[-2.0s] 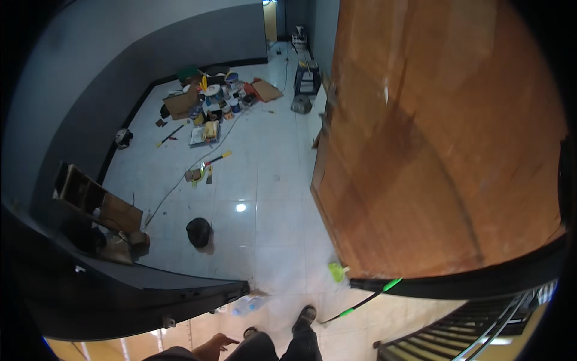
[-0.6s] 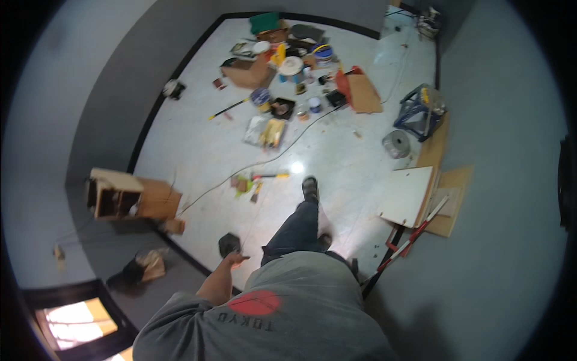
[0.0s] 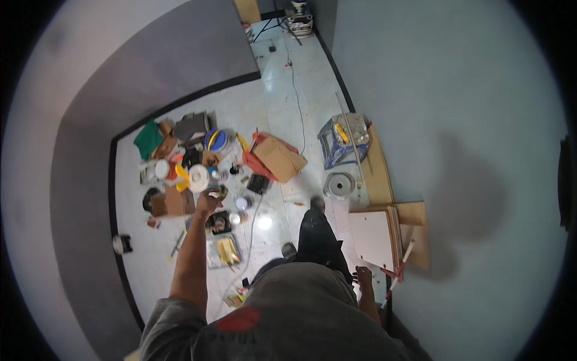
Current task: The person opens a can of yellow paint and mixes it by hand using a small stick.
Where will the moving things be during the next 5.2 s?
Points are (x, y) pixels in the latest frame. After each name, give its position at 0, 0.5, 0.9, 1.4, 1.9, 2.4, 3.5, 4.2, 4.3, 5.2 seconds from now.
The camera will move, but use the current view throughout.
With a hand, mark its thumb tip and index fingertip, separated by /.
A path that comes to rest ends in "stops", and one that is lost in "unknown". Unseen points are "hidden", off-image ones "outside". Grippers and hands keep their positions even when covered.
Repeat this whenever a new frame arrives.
paint-stained bucket of yellow paint: (299, 6) (299, 6) (299, 6) (299, 6) (299, 5) (303, 7) (257, 52) (225, 142) (227, 156) (257, 151)
blue paint bucket lid: hidden outside outside outside outside outside (255, 36) (219, 126) (220, 138) (245, 159)
left hand: (225, 199)/(220, 196) (231, 186)/(225, 193) (241, 107)/(237, 112) (243, 20)/(241, 24) (260, 34)/(263, 37) (290, 22)/(292, 28) (337, 74)/(342, 79) (330, 80)/(333, 83) (333, 94)/(336, 94) (359, 215)/(363, 216)
right hand: (357, 267)/(356, 268) (367, 148)/(367, 154) (350, 68)/(352, 69) (326, 49)/(329, 54) outside outside (253, 38)/(256, 37) (224, 120)/(219, 122) (219, 127)/(217, 127) (248, 159)/(246, 156)

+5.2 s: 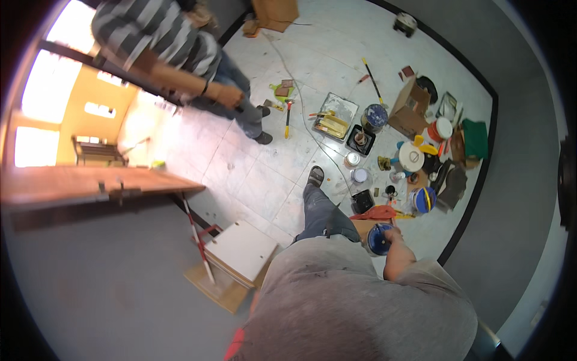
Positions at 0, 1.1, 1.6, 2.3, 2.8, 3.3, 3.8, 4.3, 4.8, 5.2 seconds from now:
paint-stained bucket of yellow paint: (380, 238) (390, 104) (367, 92) outside (267, 7) (321, 107) (324, 104) (320, 101) (328, 118) (330, 119)
blue paint bucket lid: (381, 239) (395, 97) (370, 70) outside (267, 11) (320, 108) (323, 106) (318, 105) (321, 125) (323, 126)
left hand: (264, 284)/(261, 282) (249, 150)/(248, 149) (231, 124)/(230, 128) (259, 66)/(259, 68) (236, 87)/(234, 89) (207, 120)/(207, 121) (274, 136)/(275, 135) (286, 151)/(284, 145) stops
right hand: (380, 236)/(384, 234) (385, 152)/(384, 161) (394, 154)/(389, 160) (298, 108)/(291, 111) (289, 114)/(286, 119) (311, 160)/(316, 170) (302, 157)/(308, 161) (304, 147)/(310, 149) (302, 151)/(309, 153) (305, 151)/(311, 153)

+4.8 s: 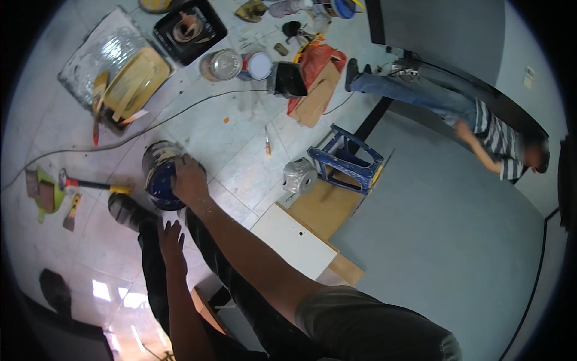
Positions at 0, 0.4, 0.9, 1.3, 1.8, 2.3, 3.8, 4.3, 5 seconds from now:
paint-stained bucket of yellow paint: (167, 172) (170, 170) (167, 173) (166, 182) (194, 178) (268, 190) (181, 179) (170, 165) (167, 163)
blue paint bucket lid: (172, 184) (174, 182) (174, 186) (172, 200) (198, 183) (273, 200) (192, 206) (178, 177) (175, 174)
left hand: (173, 228)/(163, 219) (173, 223)/(163, 215) (185, 216)/(169, 212) (162, 219)/(172, 210) (148, 223)/(162, 212) (171, 215)/(177, 213) (169, 219)/(167, 212) (154, 220)/(154, 214) (156, 211)/(159, 205)
right hand: (174, 178)/(179, 160) (176, 172)/(180, 157) (179, 172)/(185, 154) (178, 188)/(185, 173) (196, 206)/(205, 202) (283, 208)/(280, 212) (205, 227)/(207, 226) (191, 200)/(194, 196) (180, 165)/(185, 143)

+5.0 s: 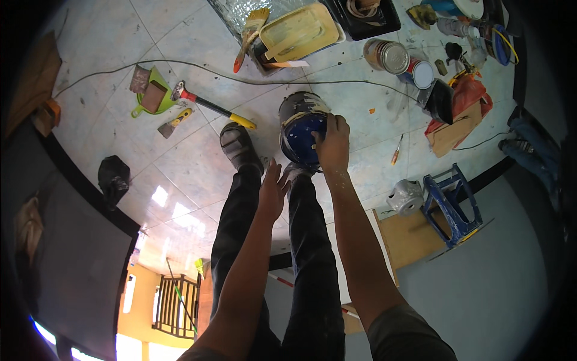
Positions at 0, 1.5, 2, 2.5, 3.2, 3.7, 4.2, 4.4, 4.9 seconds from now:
paint-stained bucket of yellow paint: (306, 125) (327, 125) (337, 120) (339, 119) (343, 125) (347, 129) (352, 126) (342, 124) (341, 120)
blue paint bucket lid: (309, 139) (327, 136) (334, 131) (333, 131) (334, 138) (329, 150) (331, 145) (316, 145) (309, 141)
left hand: (272, 164)/(274, 160) (295, 138)/(281, 127) (333, 141)/(332, 107) (327, 135)/(327, 106) (325, 138)/(328, 107) (330, 147)/(322, 122) (332, 134)/(319, 119) (308, 128)/(300, 117) (300, 115)/(298, 110)
right hand: (317, 133)/(332, 115) (334, 140)/(360, 131) (332, 141)/(353, 140) (333, 138)/(353, 137) (338, 145)/(359, 145) (335, 162)/(349, 160) (341, 164)/(349, 160) (328, 165)/(339, 154) (319, 161)/(330, 146)

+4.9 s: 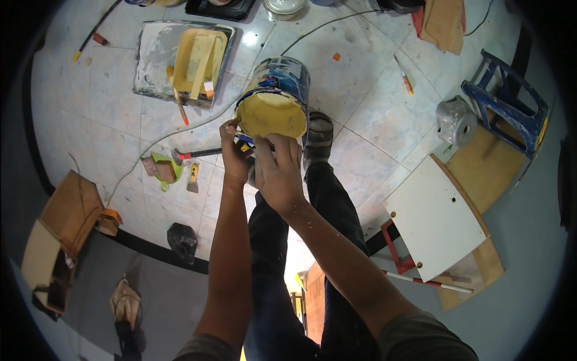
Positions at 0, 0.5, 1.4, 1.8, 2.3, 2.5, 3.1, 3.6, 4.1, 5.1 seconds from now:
paint-stained bucket of yellow paint: (275, 99) (289, 94) (321, 99) stops
blue paint bucket lid: (252, 143) (275, 126) (321, 107) (308, 116) (270, 96) (272, 98) (259, 90) stops
left hand: (229, 127)/(238, 120) (256, 102)/(254, 101) (275, 103)/(291, 77) (287, 96)/(306, 76) (242, 172)/(249, 165) (273, 225)/(278, 214) (239, 253)/(244, 240) (227, 296)/(230, 283) (235, 334)/(231, 322) (242, 356)/(239, 348)
right hand: (261, 158)/(259, 138) (290, 131)/(298, 113) (353, 120)/(356, 117) (306, 140)/(318, 137) (234, 116)/(246, 104) (239, 130)/(249, 122) (278, 197)/(285, 182) (331, 296)/(346, 275) (322, 318)/(335, 303) (310, 338)/(323, 327)

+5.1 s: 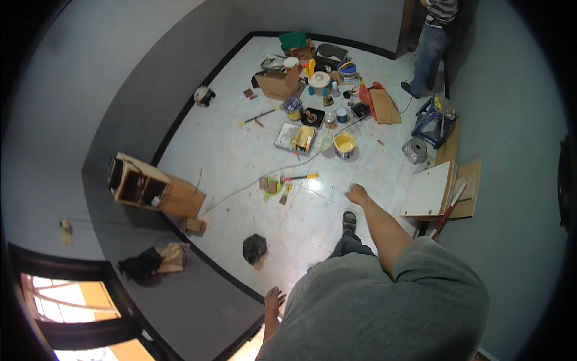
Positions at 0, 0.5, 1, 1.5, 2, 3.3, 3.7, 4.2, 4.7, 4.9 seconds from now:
flat yellow stirring stick: (304, 140) (304, 140) (304, 140) (304, 140) (304, 140) (305, 140) (292, 129) (318, 121) (327, 115) (343, 122)
left hand: (277, 288)/(276, 286) (276, 333)/(274, 332) (277, 291)/(278, 290) (300, 284)/(303, 284) (285, 219)/(283, 222) (355, 178)/(354, 181) (348, 178)/(348, 181) (319, 137)/(314, 134) (332, 129)/(333, 128) (327, 147)/(326, 141)
right hand: (344, 193)/(351, 190) (324, 253)/(327, 245) (375, 230)/(382, 231) (410, 211)/(413, 216) (397, 210)/(399, 213) (304, 142)/(303, 144) (294, 128)/(293, 127) (318, 115)/(317, 115) (329, 121)/(327, 123) (350, 127)/(350, 127)

